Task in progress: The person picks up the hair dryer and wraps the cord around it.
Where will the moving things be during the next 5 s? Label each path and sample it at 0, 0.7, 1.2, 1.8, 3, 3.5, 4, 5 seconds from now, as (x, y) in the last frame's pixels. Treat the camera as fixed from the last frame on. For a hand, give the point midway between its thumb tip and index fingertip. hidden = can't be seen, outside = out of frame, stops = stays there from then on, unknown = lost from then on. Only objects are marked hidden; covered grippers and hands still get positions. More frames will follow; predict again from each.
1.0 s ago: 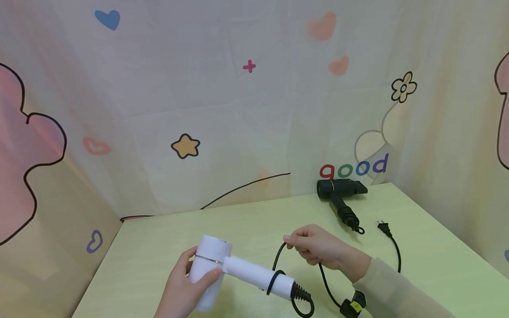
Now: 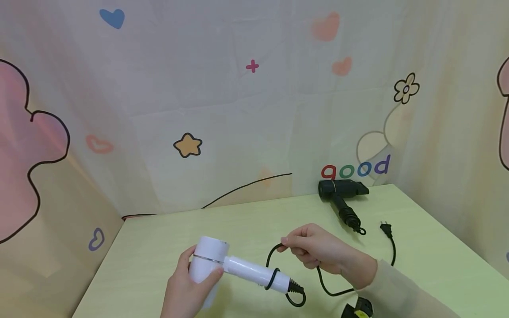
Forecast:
white hair dryer with black cord: (232, 266) (225, 255) (220, 247) (223, 244) (230, 248) (229, 247) (234, 254) (241, 267)
left hand: (216, 249) (206, 244) (200, 240) (202, 238) (209, 241) (208, 240) (216, 242) (223, 249)
right hand: (281, 241) (276, 252) (275, 275) (271, 285) (277, 263) (281, 261) unknown

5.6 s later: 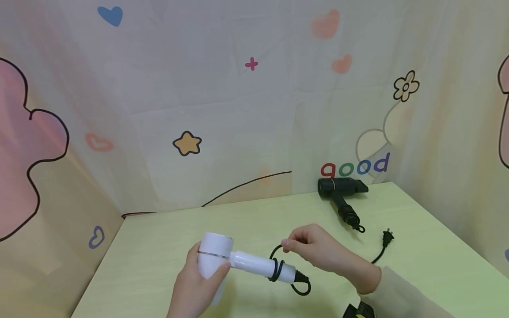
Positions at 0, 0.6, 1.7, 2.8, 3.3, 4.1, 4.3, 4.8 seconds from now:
white hair dryer with black cord: (239, 261) (232, 252) (220, 238) (227, 241) (233, 249) (242, 264) stops
left hand: (221, 245) (212, 240) (200, 235) (207, 237) (213, 241) (224, 247) (227, 250) (227, 251)
right hand: (284, 243) (284, 250) (278, 272) (275, 260) (284, 248) (291, 233) (293, 230) (293, 227)

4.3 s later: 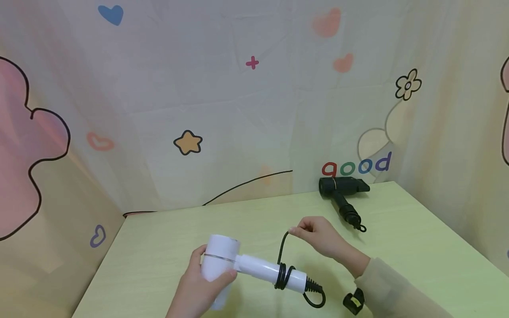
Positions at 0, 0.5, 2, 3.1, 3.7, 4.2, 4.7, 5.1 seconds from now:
white hair dryer with black cord: (244, 265) (245, 265) (230, 245) (228, 241) (233, 243) (235, 246) (239, 250) (243, 256)
left hand: (228, 250) (228, 250) (211, 240) (210, 238) (212, 239) (216, 240) (221, 242) (226, 244)
right hand: (294, 230) (294, 227) (284, 267) (274, 275) (276, 266) (281, 259) unknown

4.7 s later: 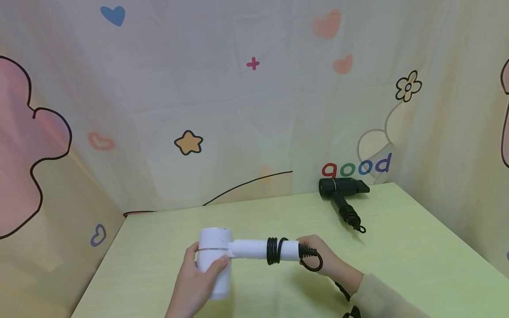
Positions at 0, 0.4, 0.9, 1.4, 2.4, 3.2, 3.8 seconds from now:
white hair dryer with black cord: (239, 250) (242, 256) (246, 263) (247, 266) (239, 255) (228, 242) (226, 238)
left hand: (221, 241) (225, 244) (229, 247) (231, 248) (219, 242) (208, 235) (206, 233)

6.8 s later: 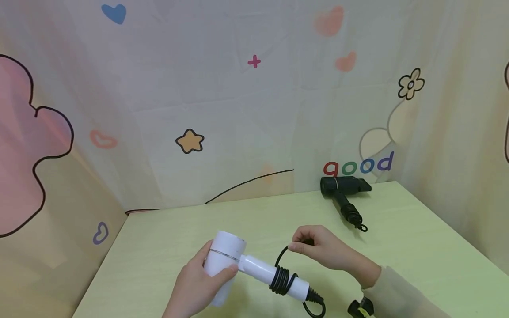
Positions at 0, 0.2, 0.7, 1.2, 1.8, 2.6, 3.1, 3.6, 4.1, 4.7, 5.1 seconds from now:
white hair dryer with black cord: (247, 266) (247, 266) (245, 260) (242, 254) (239, 248) (241, 247) (252, 268) (261, 277) (263, 279) (275, 259) (289, 239)
left hand: (233, 245) (232, 245) (227, 240) (220, 239) (218, 236) (224, 238) (241, 247) (253, 255) (256, 252) (261, 232) (247, 226)
right hand: (291, 243) (290, 244) (284, 252) (273, 262) (262, 266) (265, 260) (274, 282) (280, 285) (278, 280) (283, 265) (294, 244)

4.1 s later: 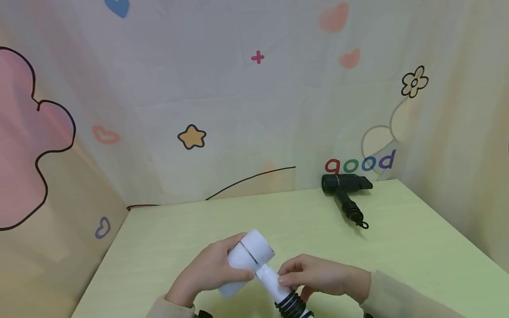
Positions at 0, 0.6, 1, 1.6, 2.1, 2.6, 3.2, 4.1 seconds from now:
white hair dryer with black cord: (265, 275) (277, 255) (291, 236) (308, 205) (310, 200) (310, 198) stops
left hand: (259, 248) (263, 229) (250, 223) (245, 236) stops
right hand: (280, 276) (284, 262) (296, 240) (308, 209) (310, 206) (310, 202) (312, 198) (314, 195)

